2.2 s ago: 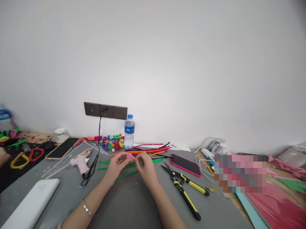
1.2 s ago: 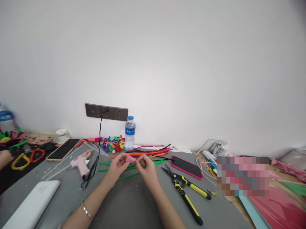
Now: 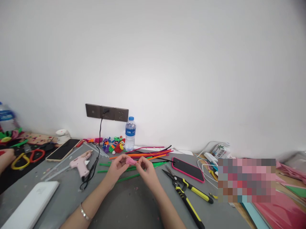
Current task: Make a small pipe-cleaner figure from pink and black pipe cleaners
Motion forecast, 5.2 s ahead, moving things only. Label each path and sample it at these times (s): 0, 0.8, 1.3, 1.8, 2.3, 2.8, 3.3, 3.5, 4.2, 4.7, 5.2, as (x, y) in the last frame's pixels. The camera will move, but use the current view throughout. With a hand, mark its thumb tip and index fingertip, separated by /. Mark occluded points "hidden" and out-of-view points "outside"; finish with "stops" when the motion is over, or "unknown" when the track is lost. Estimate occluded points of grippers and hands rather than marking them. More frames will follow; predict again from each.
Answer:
right hand: (137, 163)/(140, 168) (136, 161)/(137, 160) (136, 162)/(135, 162) (136, 162)/(136, 160) (135, 162)/(136, 162) (136, 162)/(136, 162) (136, 163)/(135, 163) (136, 164)/(135, 163) (136, 165)/(135, 164) (136, 166)/(135, 165) (136, 162)/(135, 161)

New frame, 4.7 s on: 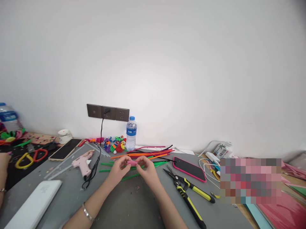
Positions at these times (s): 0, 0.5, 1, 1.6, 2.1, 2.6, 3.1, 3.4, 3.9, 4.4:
folded pink pipe-cleaner piece: (132, 163) (132, 161) (132, 162) (133, 162) (134, 161) (143, 154) (175, 148) (167, 147) (161, 147) (157, 149)
left hand: (132, 164)/(132, 164) (132, 162)/(131, 162) (132, 163)/(131, 163) (133, 164)/(132, 163) (121, 152)/(121, 161) (110, 146)/(108, 155) (113, 148)/(115, 151) (115, 148)/(120, 146) (117, 149)/(122, 143) (117, 162)/(120, 152)
right hand: (137, 165)/(136, 164) (137, 161)/(136, 160) (137, 163)/(136, 163) (138, 163)/(137, 162) (140, 162)/(139, 161) (148, 155)/(149, 155) (178, 151)/(178, 152) (170, 150)/(171, 151) (165, 150)/(165, 151) (161, 150)/(160, 151)

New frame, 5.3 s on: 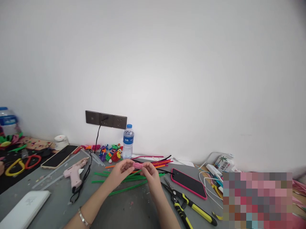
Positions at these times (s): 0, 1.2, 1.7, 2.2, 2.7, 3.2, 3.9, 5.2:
folded pink pipe-cleaner piece: (137, 166) (135, 169) (135, 170) (135, 170) (135, 170) (137, 167) (137, 168) (124, 156)
left hand: (134, 166)/(135, 165) (132, 168)/(132, 170) (132, 169)/(131, 171) (132, 169)/(131, 171) (132, 169)/(131, 171) (132, 169)/(134, 165) (132, 168)/(134, 166) (120, 157)/(120, 155)
right hand: (142, 166)/(142, 167) (138, 170)/(139, 170) (137, 170)/(139, 171) (137, 170)/(139, 171) (137, 170)/(138, 171) (142, 167)/(143, 168) (141, 168)/(142, 170) (165, 160)/(162, 166)

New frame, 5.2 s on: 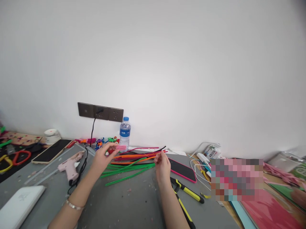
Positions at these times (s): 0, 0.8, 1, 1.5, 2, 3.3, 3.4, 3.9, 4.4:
folded pink pipe-cleaner piece: (121, 148) (121, 153) (121, 154) (122, 156) (116, 147) (115, 147) (115, 147) (116, 148) (120, 154)
green pipe cleaners: (129, 169) (129, 169) (129, 169) (129, 169) (131, 167) (128, 172) (128, 173) (128, 176) (130, 176)
left hand: (117, 149)/(117, 147) (117, 155)/(118, 153) (118, 155)/(118, 155) (119, 156)/(119, 156) (115, 149)/(112, 149) (114, 150)/(112, 148) (114, 150)/(112, 149) (114, 150)/(113, 149) (119, 154)/(118, 153)
right hand: (161, 151)/(159, 156) (141, 159)/(141, 163) (140, 163)/(137, 162) (144, 165)/(137, 163) (151, 156)/(148, 156) (141, 170)/(134, 168) (140, 170)/(134, 169) (143, 164)/(137, 165) (139, 165)/(137, 167)

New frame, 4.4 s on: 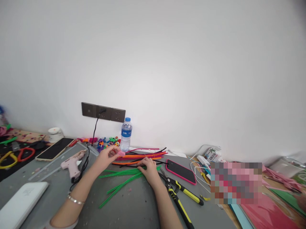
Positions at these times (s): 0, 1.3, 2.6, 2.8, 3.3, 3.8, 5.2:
folded pink pipe-cleaner piece: (121, 154) (122, 165) (142, 182) stops
black pipe cleaner: (136, 166) (173, 154) (169, 156) (168, 156) (178, 159) (178, 158) (158, 154)
orange pipe cleaner: (131, 163) (131, 163) (131, 163) (131, 163) (136, 161) (140, 164) hidden
left hand: (120, 154)/(120, 153) (124, 163)/(124, 164) (141, 179)/(140, 178) (134, 169)/(135, 171) (121, 162)/(123, 164) (122, 165)/(119, 168) (133, 163)/(132, 161)
right hand: (140, 166)/(137, 167) (173, 153)/(173, 153) (166, 152)/(167, 156) (167, 152)/(168, 156) (176, 156)/(174, 156) (179, 156)/(175, 156) (142, 156)/(139, 160)

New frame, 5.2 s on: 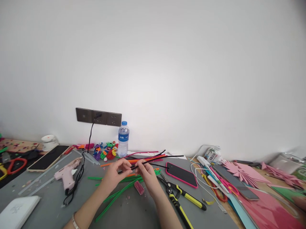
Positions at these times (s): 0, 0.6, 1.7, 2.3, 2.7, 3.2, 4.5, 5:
black pipe cleaner: (157, 158) (144, 156) (152, 158) (139, 174) (131, 208) (126, 207) (127, 165) (127, 168)
left hand: (131, 169)/(130, 167) (136, 180)/(133, 176) (126, 160)/(122, 159) (120, 154)/(117, 153) (132, 167)/(132, 164) (132, 166)/(130, 169) (115, 153)/(113, 153) (117, 154)/(117, 154)
right hand: (140, 161)/(137, 165) (137, 163)/(135, 168) (162, 155)/(157, 158) (154, 155)/(148, 160) (133, 169)/(129, 187) (129, 173)/(127, 187) (136, 218)/(130, 223) unknown

